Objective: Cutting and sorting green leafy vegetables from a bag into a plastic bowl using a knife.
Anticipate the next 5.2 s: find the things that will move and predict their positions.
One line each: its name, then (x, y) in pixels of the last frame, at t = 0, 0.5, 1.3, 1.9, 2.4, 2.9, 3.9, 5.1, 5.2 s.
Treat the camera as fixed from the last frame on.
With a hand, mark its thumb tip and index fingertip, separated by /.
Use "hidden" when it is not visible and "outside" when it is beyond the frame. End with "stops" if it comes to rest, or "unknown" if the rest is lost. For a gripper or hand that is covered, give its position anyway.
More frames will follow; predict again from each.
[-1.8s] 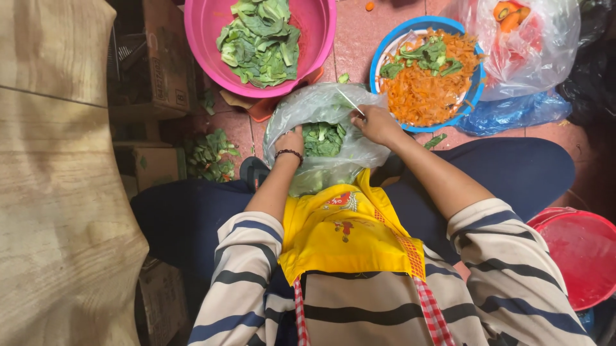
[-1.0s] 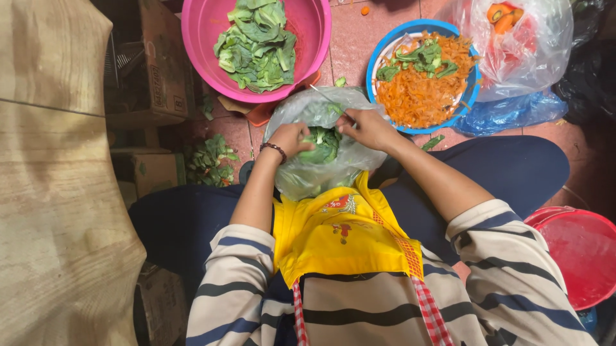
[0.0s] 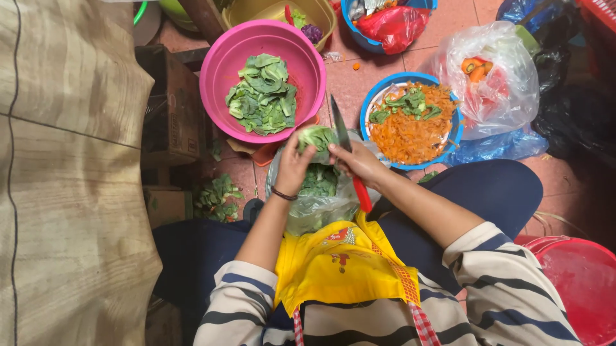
red-handled knife: (347, 150) (345, 149) (334, 148) (324, 147) (325, 146) (327, 145) hidden (387, 94) (385, 93)
small leafy green vegetable head: (317, 141) (313, 151) (317, 152) (317, 153) (319, 156) (323, 159) (334, 168) hidden hidden
left hand: (316, 144)/(315, 127) (311, 150)/(310, 131) (335, 165)/(321, 147) (331, 159)/(319, 144) (334, 163)/(325, 149) (334, 164)/(326, 153) (342, 175)/(336, 163) (304, 189)/(298, 189) (307, 191)/(300, 190)
right hand: (332, 147)/(335, 158) (323, 164)/(326, 143) (337, 141)/(322, 132) (333, 147)/(316, 134) (333, 147)/(322, 140) (333, 145)/(332, 147) (345, 153)/(346, 135) (392, 119)/(395, 112) (390, 120)/(393, 112)

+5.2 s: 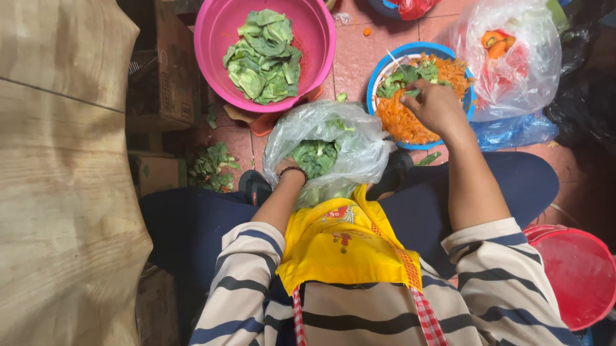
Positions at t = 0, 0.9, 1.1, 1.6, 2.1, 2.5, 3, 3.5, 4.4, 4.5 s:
red-handled knife: (403, 70) (384, 67) (371, 68) (323, 64) (438, 51) (463, 77) (448, 83) (331, 130) (334, 122) (335, 120)
small leafy green vegetable head: hidden (258, 73) (256, 62) (277, 66) (286, 69) hidden hidden hidden hidden hidden
small leafy green sprig: hidden hidden hidden hidden hidden hidden hidden (332, 147) (338, 126) (342, 134)
wilted green leaf: hidden hidden hidden hidden (405, 74) (400, 93) (400, 93) (400, 93) (400, 93) hidden
left hand: (310, 169)/(302, 167) (266, 97)/(259, 85) (263, 77)/(261, 79) (279, 67)/(280, 63) (286, 72)/(288, 68) (314, 152)/(317, 159) (309, 157)/(300, 153) (325, 127)/(318, 120) (334, 132)/(335, 133) (337, 133)/(336, 136)
right hand: (405, 100)/(409, 92) (390, 93)/(393, 86) (372, 89)/(374, 80) (302, 86)/(306, 70) (421, 46)/(421, 61) (444, 84)/(449, 79) (433, 96)/(436, 90) (333, 156)/(332, 137) (342, 126)/(334, 117) (341, 125)/(341, 120)

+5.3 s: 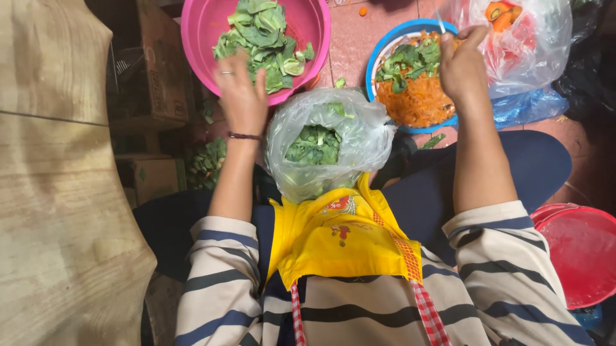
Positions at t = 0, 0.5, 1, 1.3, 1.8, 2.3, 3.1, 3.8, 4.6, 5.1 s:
red-handled knife: (444, 32) (432, 27) (371, 83) (352, 88) (314, 105) (321, 101) (332, 93) (469, 0) (468, 9) (467, 15)
plump leafy green vegetable head: hidden (323, 141) (321, 92) (324, 104) (316, 105) (327, 118) (331, 118) (291, 105) (252, 64) (252, 64)
left hand: (261, 71)/(244, 50) (310, 150)/(311, 138) (322, 105)/(303, 68) (338, 114)/(324, 84) (324, 109)/(315, 96) (330, 121)/(324, 120) (340, 124)/(333, 117) (272, 84)/(310, 90) (314, 138)/(321, 142) (301, 174)/(317, 153)
right hand: (451, 34)/(465, 37) (438, 37)/(443, 45) (346, 96)/(346, 90) (335, 92)/(335, 93) (327, 109)/(314, 87) (325, 102)/(332, 100) (335, 95)/(342, 102) (475, 10)/outside (493, 10)/(508, 0) (471, 22)/(488, 8)

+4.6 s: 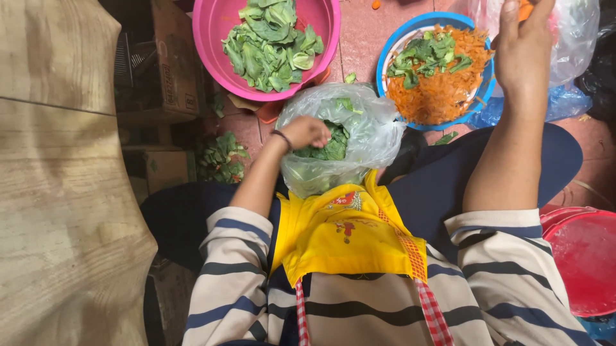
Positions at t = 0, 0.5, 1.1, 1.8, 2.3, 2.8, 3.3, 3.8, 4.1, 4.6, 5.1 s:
red-handled knife: (486, 2) (484, 8) (452, 15) (355, 110) (367, 93) (367, 85) (412, 63) (427, 55) (485, 39) (340, 98) (338, 103)
loose leafy green vegetable head: hidden hidden (325, 137) (335, 128) (338, 97) (333, 99) (313, 99) (318, 101) (317, 103) (332, 99) (332, 99)
thin pale green stalk: hidden hidden hidden hidden hidden (341, 84) (385, 64) (400, 62) (455, 40) hidden hidden
left hand: (322, 134)/(329, 138) (309, 170)/(325, 148) (310, 149)/(315, 130) (326, 119)/(329, 109) (324, 89)/(326, 71) (321, 83)/(327, 71) (301, 81)/(328, 72) (303, 78)/(330, 65) (294, 86)/(343, 80) (340, 104)/(328, 92) (336, 107)/(328, 99)
right hand: (513, 2)/outside (489, 16)/(508, 1) (460, 27)/(475, 15) (347, 128)/(353, 123) (350, 100)/(351, 99) (342, 102)/(348, 80) (385, 72)/(387, 53) (405, 60)/(397, 52) (457, 42)/(452, 34) (347, 100)/(335, 70) (339, 104)/(330, 81)

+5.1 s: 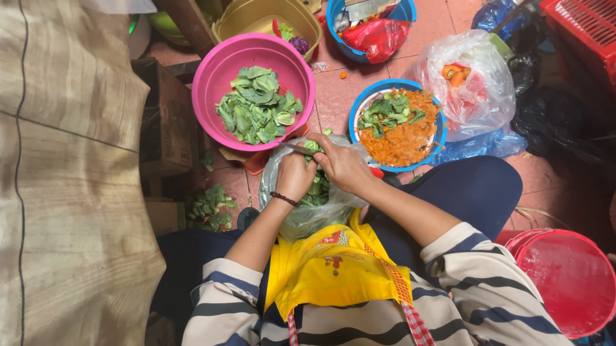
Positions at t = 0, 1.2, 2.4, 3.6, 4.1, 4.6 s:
red-handled knife: (318, 154) (386, 98) (377, 103) (345, 134) (317, 146) (323, 142)
loose leafy green vegetable head: (312, 152) (281, 149) hidden hidden hidden hidden
long leafy green vegetable head: hidden hidden (318, 187) (322, 156) (314, 151) (320, 150)
left hand: (316, 159)/(309, 153) (266, 128)/(284, 128) (316, 197)/(325, 196) (336, 165)/(331, 144) (325, 154)/(322, 153) (326, 160)/(323, 162)
right hand: (318, 155)/(309, 138) (383, 98)/(398, 96) (381, 104)/(398, 84) (326, 146)/(330, 145) (330, 143)/(312, 131) (321, 142)/(326, 138)

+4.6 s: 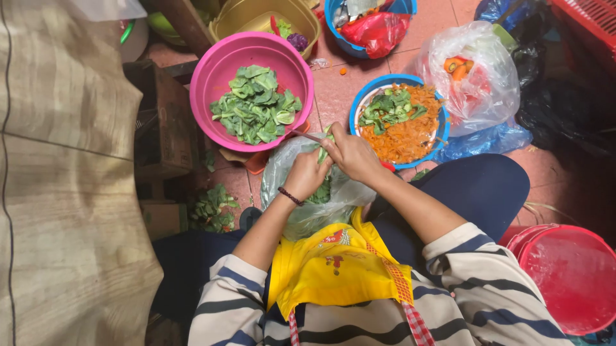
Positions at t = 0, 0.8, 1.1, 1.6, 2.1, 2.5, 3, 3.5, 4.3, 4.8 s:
red-handled knife: (327, 142) (353, 134) (418, 96) (351, 142) (378, 123) (408, 112) (354, 135) (392, 120) (426, 110) (348, 157)
long leafy green vegetable head: (324, 151) (319, 155) (319, 156) (326, 162) (319, 160) (326, 161) (331, 158) (314, 148) (255, 102) (255, 102)
small leafy green sprig: hidden hidden hidden hidden hidden hidden hidden hidden (303, 192) (329, 169)
narrow green leaf: hidden hidden hidden (331, 159) (356, 147) (378, 134) hidden hidden hidden hidden
broad green leaf: hidden hidden hidden hidden hidden (329, 164) (333, 161) (359, 142) (379, 141) (379, 141)
left hand: (330, 161)/(327, 163) (297, 134)/(328, 138) (316, 142)/(332, 138) (321, 144)/(328, 135) (307, 138)/(335, 143) (315, 143)/(341, 143) (325, 147)/(333, 137) (305, 137)/(316, 138) (297, 186)/(295, 186) (323, 178)/(321, 169)
right hand: (326, 142)/(331, 138) (327, 149)/(333, 135) (400, 106)/(413, 84) (330, 156)/(329, 138) (357, 139)/(359, 126) (384, 120)/(388, 105) (339, 155)/(345, 142) (372, 131)/(370, 124) (408, 116)/(410, 105) (337, 173)/(336, 162)

